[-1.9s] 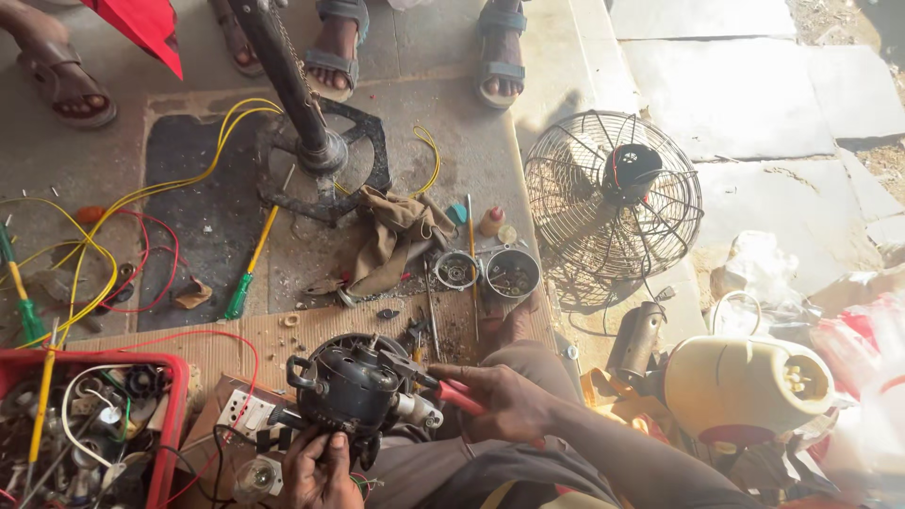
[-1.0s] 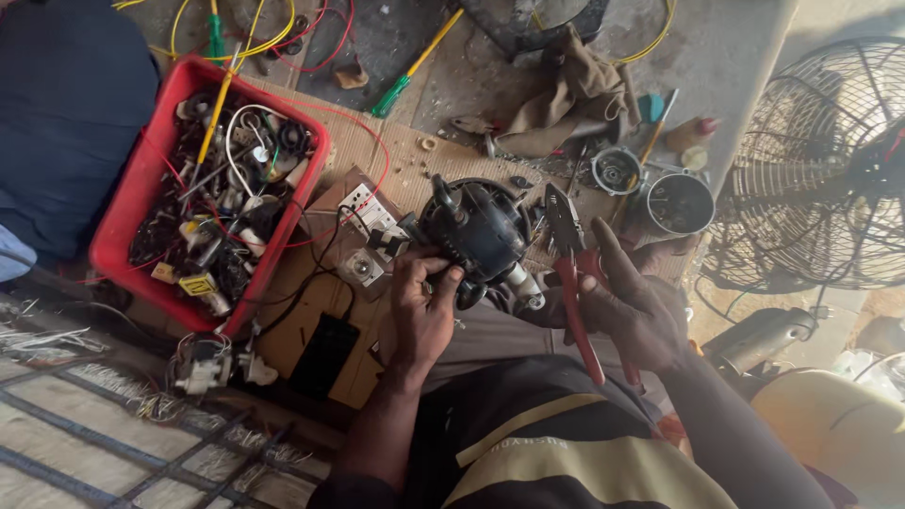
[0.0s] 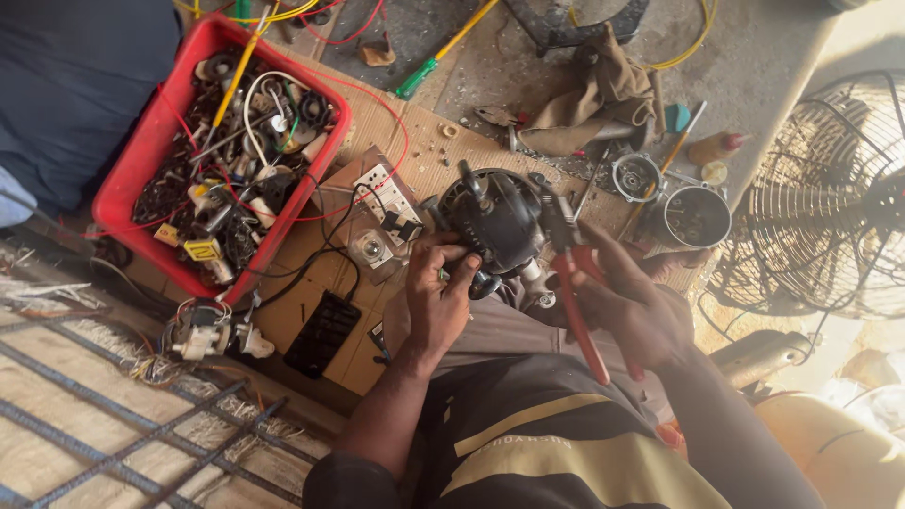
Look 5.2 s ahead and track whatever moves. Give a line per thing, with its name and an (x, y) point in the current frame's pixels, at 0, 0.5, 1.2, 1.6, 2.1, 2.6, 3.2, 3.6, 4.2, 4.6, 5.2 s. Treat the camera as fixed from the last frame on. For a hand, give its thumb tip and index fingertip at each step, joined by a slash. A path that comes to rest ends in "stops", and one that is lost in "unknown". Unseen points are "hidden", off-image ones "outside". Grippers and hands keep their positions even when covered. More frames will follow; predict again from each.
black fan motor: (498, 221) (495, 224) (498, 230) (504, 252) (489, 228) (496, 222) (475, 222) (461, 227) (483, 224) (480, 224) (484, 217)
red-handled pliers: (571, 254) (631, 289) (630, 300) (613, 309) (618, 305) (602, 309) (548, 315) (538, 315) (549, 315) (583, 331) (589, 340)
left hand: (476, 261)/(468, 259) (451, 263)/(449, 249) (470, 261)/(468, 256) (503, 292)/(514, 234) (512, 248)/(474, 184) (528, 215)/(459, 177) (506, 213)/(453, 200) (487, 217)/(424, 188) (512, 202)/(466, 195) (509, 199)/(464, 204) (507, 196)/(463, 202)
right hand: (572, 278)/(586, 227) (631, 313)/(624, 294) (630, 321)/(621, 307) (607, 319)/(606, 305) (614, 349)/(608, 325) (614, 376)/(613, 367) (570, 382)/(567, 372) (562, 391)/(555, 378) (578, 374)/(561, 344) (609, 389)/(604, 319) (618, 404)/(606, 350)

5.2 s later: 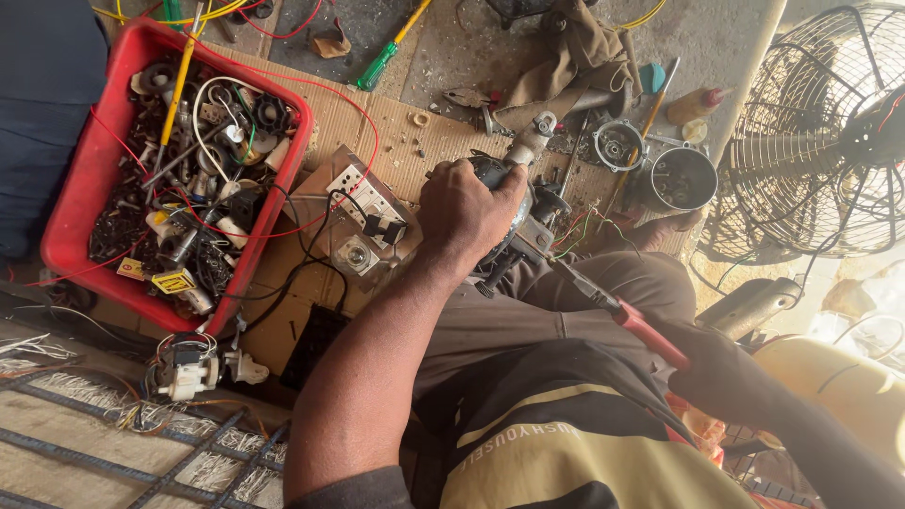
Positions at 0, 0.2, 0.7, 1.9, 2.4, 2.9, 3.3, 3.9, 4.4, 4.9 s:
black fan motor: (498, 198) (493, 196) (505, 199) (510, 196) (510, 192) (516, 195) (512, 206) (496, 204) (504, 199) (521, 206)
red-handled pliers: (622, 312) (654, 336) (635, 320) (681, 322) (648, 184) (627, 177) (693, 236) (638, 335) (647, 330) (647, 330)
left hand: (523, 172)/(472, 184) (522, 168)/(471, 180) (533, 170)/(481, 186) (537, 167)/(482, 177) (541, 184)/(501, 169) (552, 193)/(506, 158) (546, 179)/(492, 133) (445, 205)/(435, 206) (439, 204)/(445, 229) (457, 220)/(463, 225)
right hand: (663, 374)/(641, 319) (684, 369)/(677, 349) (662, 385)/(660, 328) (721, 354)/(704, 349) (656, 224)/(630, 164) (625, 212)/(607, 157) (721, 288)/(713, 284) (678, 368)/(672, 368) (638, 149)/(626, 137) (615, 128)/(589, 138)

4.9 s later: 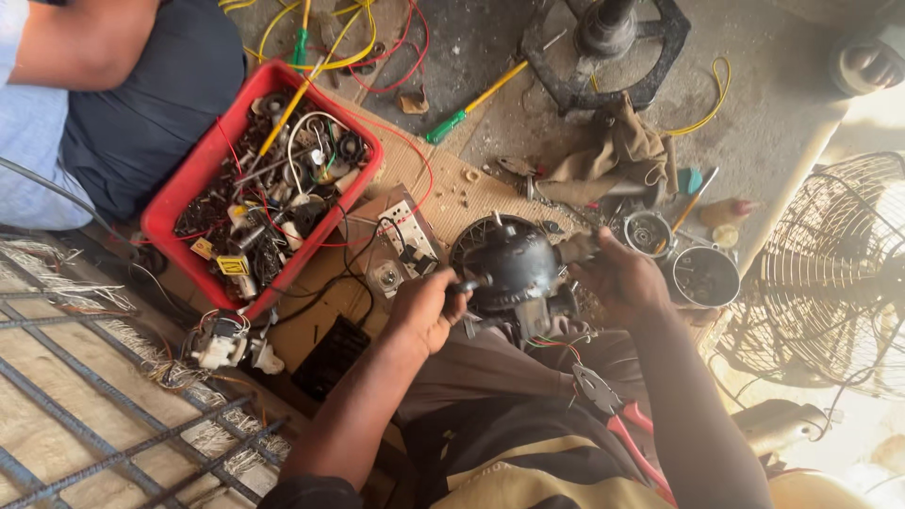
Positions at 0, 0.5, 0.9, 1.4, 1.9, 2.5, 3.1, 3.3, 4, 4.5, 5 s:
black fan motor: (512, 266) (562, 216) (519, 254) (503, 263) (495, 257) (495, 253) (498, 253) (496, 253) (488, 250) (483, 249) (474, 246)
red-handled pliers: (618, 414) (618, 414) (618, 414) (618, 414) (618, 414) (618, 414) (635, 425) (676, 435) (595, 354) (571, 347) (592, 352)
left hand: (456, 266)/(461, 272) (471, 221)/(478, 202) (467, 238)/(474, 223) (455, 234)/(470, 215) (527, 299)/(462, 228) (523, 295)/(476, 210) (527, 294)/(462, 224) (528, 299)/(463, 224) (521, 292)/(458, 215) (519, 293)/(455, 213) (505, 289)/(446, 213)
right hand: (602, 215)/(579, 218) (716, 213)/(743, 148) (641, 233)/(619, 238) (585, 281)/(570, 273) (522, 342)/(515, 326) (679, 438)/(653, 425) (674, 482)/(666, 449) (681, 485)/(672, 436) (610, 416)/(620, 415) (573, 422)/(579, 356) (620, 418)/(614, 409)

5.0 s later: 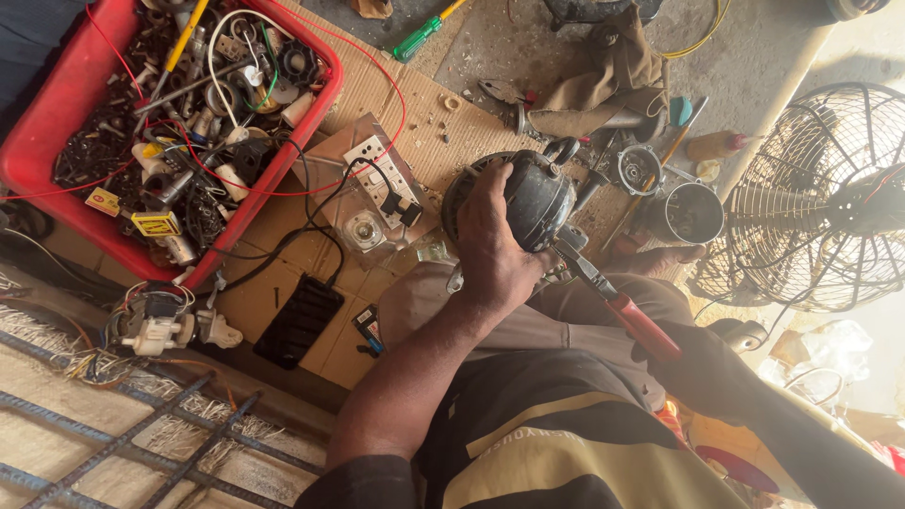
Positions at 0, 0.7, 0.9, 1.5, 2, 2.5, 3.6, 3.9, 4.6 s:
black fan motor: (530, 202) (520, 210) (520, 208) (541, 209) (574, 210) (578, 231) (551, 225) stops
red-handled pliers: (615, 300) (605, 306) (602, 309) (608, 314) (621, 310) (621, 329) (609, 331) (624, 324) (594, 319)
left hand: (558, 247)/(505, 164) (547, 251)/(497, 167) (540, 250)/(499, 167) (561, 254)/(528, 169) (578, 246)/(575, 168) (566, 261)/(576, 192) (560, 250)/(556, 185) (561, 250)/(554, 179) (563, 256)/(550, 180)
right hand: (652, 364)/(643, 354) (644, 355)/(620, 293) (635, 377)/(643, 353) (608, 367)/(613, 332) (636, 340)/(614, 325) (635, 354)/(617, 332) (625, 395)/(627, 340) (614, 369)/(646, 318) (598, 365)/(591, 346)

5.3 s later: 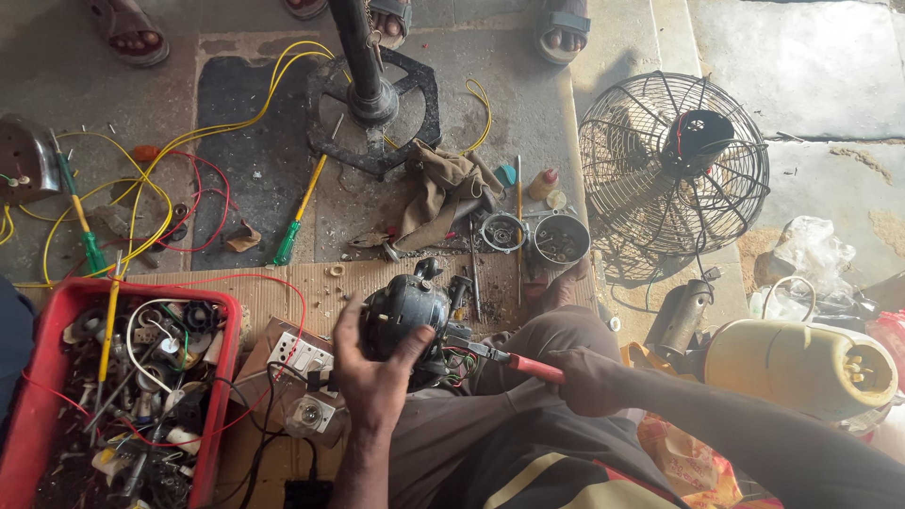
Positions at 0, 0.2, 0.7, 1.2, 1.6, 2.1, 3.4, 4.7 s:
black fan motor: (407, 322) (412, 319) (431, 324) (494, 325) (501, 313) (509, 311) (512, 304) (504, 283)
red-handled pliers: (512, 361) (512, 359) (528, 369) (586, 382) (585, 379) (590, 376) (591, 374) (605, 346)
left hand: (424, 334)/(354, 299) (401, 313)/(382, 296) (439, 320)/(422, 285) (510, 329)/(489, 282) (516, 323)/(484, 269) (526, 306)/(488, 273) (528, 297)/(487, 267) (498, 268)/(478, 246)
right hand: (570, 383)/(526, 365) (564, 376)/(505, 359) (578, 392)/(537, 376) (613, 407)/(590, 382) (600, 399)/(577, 374) (606, 390)/(582, 371) (602, 402)/(587, 369) (648, 400)/(625, 385)

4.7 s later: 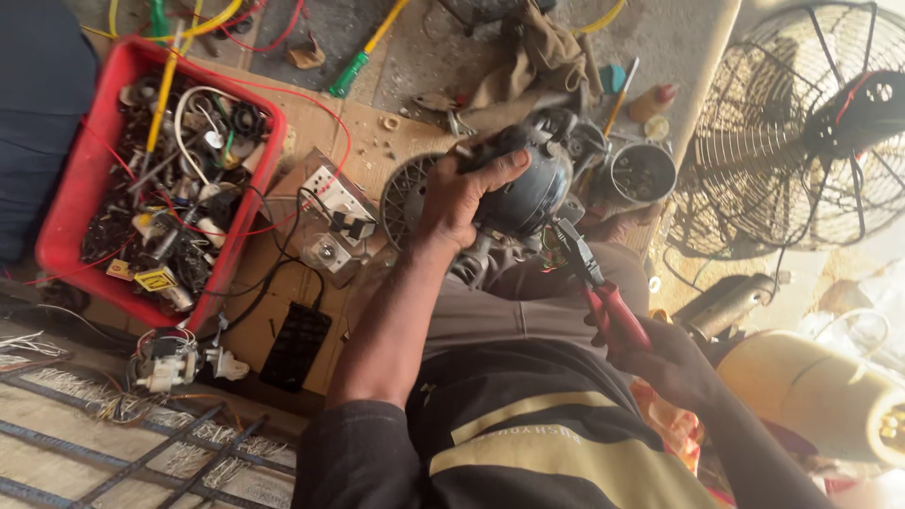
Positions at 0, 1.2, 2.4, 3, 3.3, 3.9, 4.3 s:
black fan motor: (519, 182) (435, 199) (421, 186) (420, 181) (420, 195) (403, 191) (398, 189)
red-handled pliers: (600, 290) (526, 229) (526, 229) (503, 211) (520, 224) (539, 228) (537, 236)
left hand: (517, 162)/(509, 133) (428, 198)/(422, 191) (466, 234)/(400, 134) (458, 227)/(392, 135) (469, 239)/(401, 149) (454, 235)/(390, 149) (440, 226)/(375, 146)
right hand: (615, 355)/(602, 334) (542, 285)/(549, 259) (557, 288)/(543, 260) (500, 258)/(515, 225) (558, 310)/(550, 240) (577, 294)/(569, 262) (562, 290)/(554, 272)

